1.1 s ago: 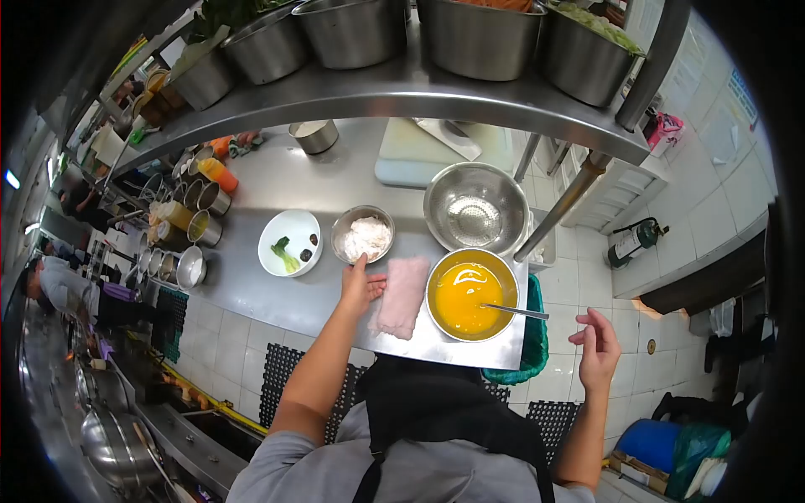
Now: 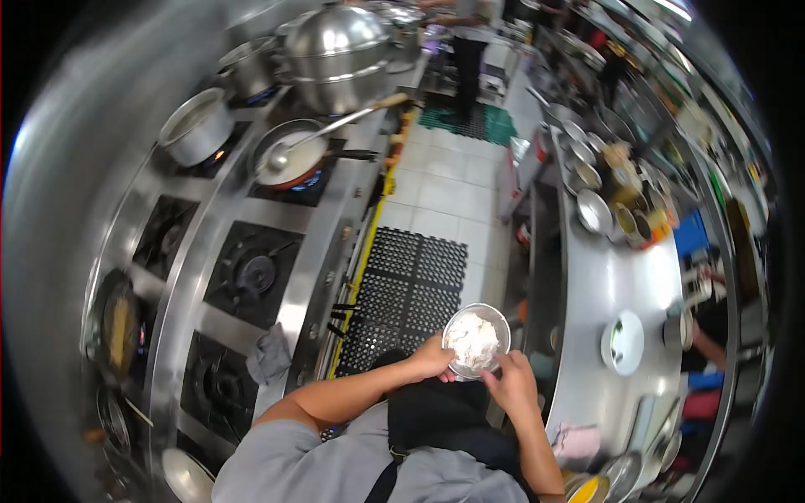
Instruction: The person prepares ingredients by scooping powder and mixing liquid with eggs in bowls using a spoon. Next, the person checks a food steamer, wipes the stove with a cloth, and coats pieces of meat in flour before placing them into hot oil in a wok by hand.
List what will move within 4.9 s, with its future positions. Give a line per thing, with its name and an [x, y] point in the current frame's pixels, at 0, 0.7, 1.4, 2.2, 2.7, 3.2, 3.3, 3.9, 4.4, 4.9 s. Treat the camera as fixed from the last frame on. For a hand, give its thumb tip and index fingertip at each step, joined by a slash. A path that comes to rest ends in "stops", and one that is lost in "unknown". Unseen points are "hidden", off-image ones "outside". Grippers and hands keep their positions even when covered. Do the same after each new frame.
small steel bowl of flour: [475, 341] [358, 301] [302, 350] [141, 366] [178, 425] [175, 412] [170, 405] [169, 400] [133, 388] [152, 407]
flour-coated piece of meat: hidden hidden [298, 350] [90, 352] [122, 321] [119, 337] [119, 337] [119, 337] hidden hidden
flour-coated piece of meat: hidden hidden hidden hidden hidden hidden hidden [175, 402] [104, 372] [129, 352]
left hand: [451, 349]/[455, 338] [366, 322]/[359, 316] [316, 370]/[314, 361] [154, 386]/[159, 375] [189, 444]/[192, 434] [183, 429]/[186, 421] [177, 422]/[181, 414] [175, 419]/[177, 409] [143, 408]/[147, 399] [160, 426]/[164, 416]
right hand: [483, 369]/[495, 354] [379, 299]/[378, 287] [305, 338]/[304, 329] [81, 335]/[83, 327] [115, 314]/[113, 307] [107, 372]/[105, 364] [132, 393]/[126, 385] [166, 398]/[160, 396] [93, 368]/[89, 363] [116, 350]/[114, 346]

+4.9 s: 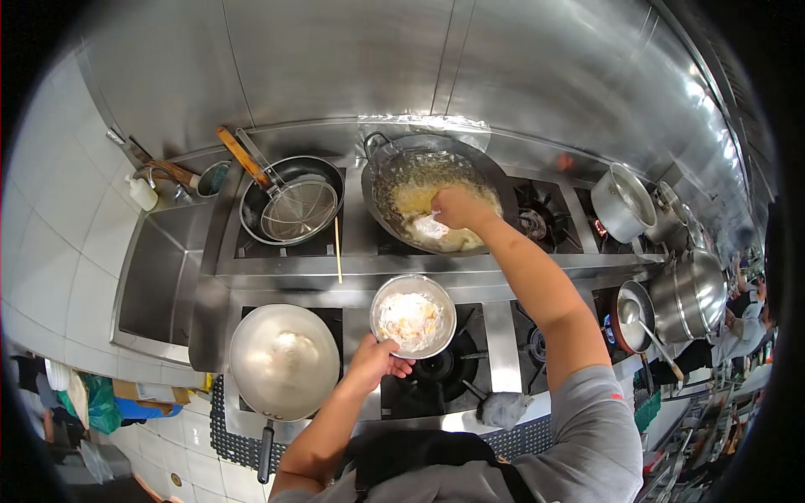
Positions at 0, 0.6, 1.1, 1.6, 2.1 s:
small steel bowl of flour: [413, 317] [447, 334] [456, 333] [442, 309] [449, 262]
flour-coated piece of meat: hidden hidden [448, 344] [435, 314] [463, 223]
left hand: [396, 341]/[408, 337] [428, 357]/[435, 349] [436, 355]/[439, 338] [425, 331]/[433, 328] [431, 287]/[438, 284]
right hand: [437, 215]/[436, 207] [457, 342]/[455, 324] [454, 335]/[452, 324] [453, 309]/[455, 302] [482, 200]/[479, 192]

